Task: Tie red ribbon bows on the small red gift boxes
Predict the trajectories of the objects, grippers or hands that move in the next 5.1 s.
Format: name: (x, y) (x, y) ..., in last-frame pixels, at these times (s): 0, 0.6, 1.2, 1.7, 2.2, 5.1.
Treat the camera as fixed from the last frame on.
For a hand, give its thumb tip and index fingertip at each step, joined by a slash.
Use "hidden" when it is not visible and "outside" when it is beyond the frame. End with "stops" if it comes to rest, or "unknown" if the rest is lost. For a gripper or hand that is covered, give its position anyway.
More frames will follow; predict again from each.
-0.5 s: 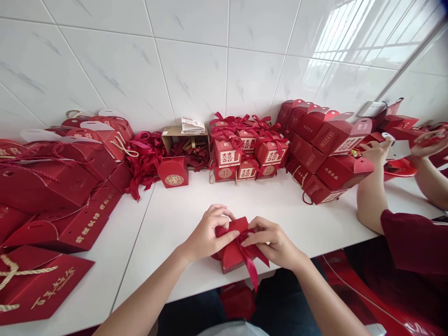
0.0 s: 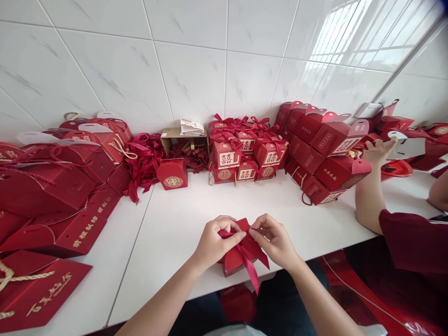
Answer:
small red gift box: (236, 249) (238, 249) (238, 247) (240, 246) (243, 244) (254, 157)
red satin ribbon: (242, 242) (245, 237) (242, 238) (243, 238) (246, 237) (254, 143)
left hand: (243, 232)/(223, 239) (243, 243)/(241, 238) (242, 236)/(234, 243) (241, 236)/(224, 243) (244, 231)/(237, 238) unknown
right hand: (251, 231)/(255, 233) (259, 225)/(263, 222) (251, 230)/(258, 239) (256, 225)/(262, 237) (261, 219)/(261, 227) (237, 204)/(237, 191)

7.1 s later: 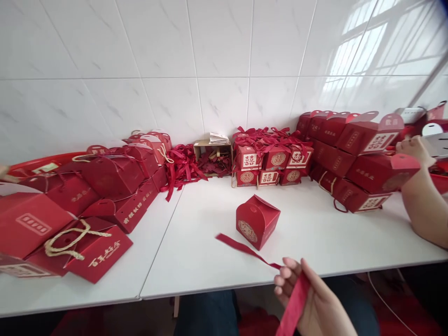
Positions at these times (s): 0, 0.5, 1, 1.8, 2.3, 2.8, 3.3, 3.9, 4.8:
small red gift box: (257, 222) (257, 222) (257, 222) (265, 253) (266, 255) (264, 256) (258, 251) (265, 260) (268, 260)
red satin ribbon: (294, 289) (348, 303) (304, 289) (311, 265) (291, 262) (283, 259) (336, 229) (259, 252) (260, 251)
right hand: (301, 257)/(285, 262) (380, 248)/(357, 239) (419, 239)/(410, 248) (302, 236)/(310, 261) (278, 233)/(296, 251) (270, 226)/(267, 230) (413, 157)/(378, 194) (251, 223)/(258, 235) (259, 226)/(263, 235)

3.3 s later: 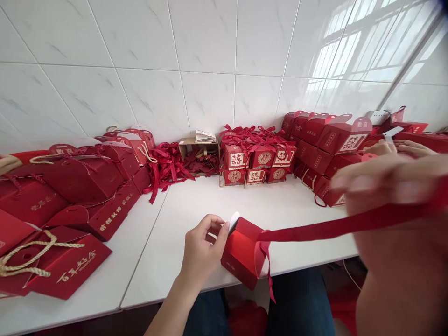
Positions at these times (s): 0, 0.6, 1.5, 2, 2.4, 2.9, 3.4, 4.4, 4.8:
small red gift box: (244, 252) (250, 261) (253, 261) (251, 255) (248, 253) (247, 253) (248, 252) (248, 263) (252, 271)
red satin ribbon: (311, 231) (244, 254) (245, 253) (242, 237) (251, 235) (253, 240) (251, 241) (256, 236) (259, 234)
left hand: (229, 226)/(225, 230) (227, 222)/(228, 227) (231, 225)/(231, 230) (206, 233)/(202, 242) (235, 223)/(231, 226) (228, 236)/(212, 252) (216, 262)/(215, 282) (218, 178)/(219, 170) (244, 160)/(243, 161)
right hand: (373, 166)/(346, 197) (237, 226)/(243, 237) (245, 228)/(248, 236) (266, 215)/(266, 223) (265, 241)/(269, 254) (267, 231)/(277, 237) (281, 248)/(288, 273) (303, 178)/(299, 173) (294, 158)/(287, 162)

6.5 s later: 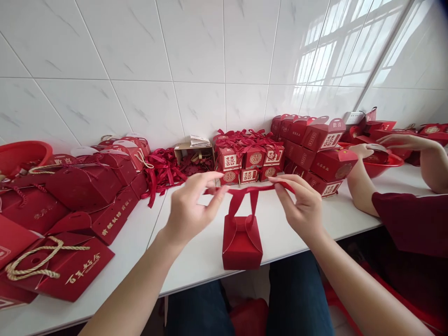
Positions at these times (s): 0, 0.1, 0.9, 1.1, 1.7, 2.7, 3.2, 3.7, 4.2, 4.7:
red satin ribbon: (246, 191) (243, 204) (239, 224) (238, 225) (243, 229) (242, 219) (241, 220) (239, 221) (250, 214) (247, 220)
left hand: (223, 189)/(223, 178) (200, 194)/(199, 185) (233, 228)/(231, 222) (233, 229)/(229, 221) (233, 232)/(216, 240) (236, 217)/(236, 205) (229, 218)/(224, 217) (239, 210)/(233, 228) (248, 218)/(245, 214) (240, 230)/(238, 232)
right hand: (278, 185)/(267, 183) (293, 199)/(286, 202) (247, 244)/(240, 212) (247, 241)/(242, 210) (258, 227)/(275, 238) (246, 222)/(240, 224) (248, 221)/(244, 226) (247, 225)/(242, 224) (245, 220)/(257, 237) (245, 218)/(251, 222)

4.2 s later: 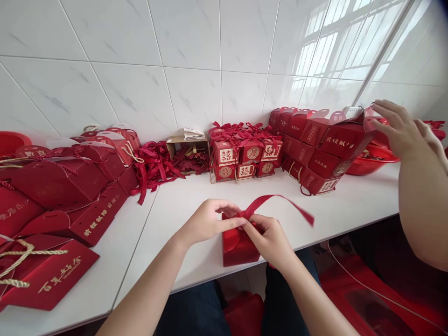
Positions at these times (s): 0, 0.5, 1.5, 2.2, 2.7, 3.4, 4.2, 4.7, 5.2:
red satin ribbon: (247, 213) (244, 219) (238, 221) (240, 228) (237, 228) (239, 234) (240, 235) (240, 227) (240, 232)
left hand: (245, 218)/(242, 213) (237, 230)/(234, 232) (232, 216)/(231, 215) (236, 228)/(236, 229) (237, 228)/(234, 227) (230, 217)/(228, 211) (232, 233)/(222, 230) (237, 221)/(225, 226) (242, 225)/(234, 233)
right hand: (242, 219)/(255, 237) (242, 217)/(248, 221) (242, 220)/(233, 227) (260, 231)/(264, 236) (240, 221)/(235, 219) (251, 235)/(228, 242) (250, 231)/(230, 241) (246, 221)/(247, 220) (249, 213)/(261, 218)

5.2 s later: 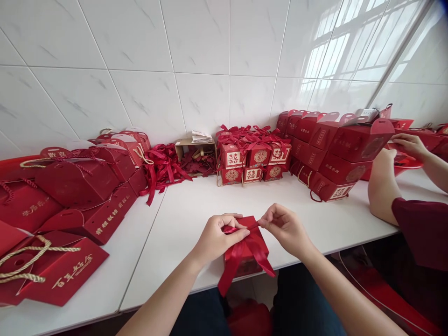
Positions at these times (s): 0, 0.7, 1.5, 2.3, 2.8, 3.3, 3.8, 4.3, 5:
small red gift box: (244, 248) (243, 248) (243, 249) (253, 248) (257, 250) (255, 248) (246, 238) (276, 179) (278, 180)
red satin ribbon: (247, 238) (243, 236) (246, 238) (257, 237) (258, 239) (258, 238) (245, 229) (278, 171) (279, 172)
left hand: (250, 231)/(241, 239) (248, 230)/(244, 232) (250, 234)/(244, 239) (256, 232)/(251, 237) (257, 237)/(244, 242) (255, 233)/(251, 234) (202, 239)/(197, 232) (192, 245)/(172, 232) (173, 196)/(161, 193)
right hand: (257, 219)/(270, 225) (256, 229)/(261, 235) (257, 225)/(261, 232) (262, 225)/(264, 226) (268, 222)/(278, 219) (267, 221)/(271, 222) (255, 265)/(241, 250) (276, 185)/(278, 177) (245, 209)/(244, 199)

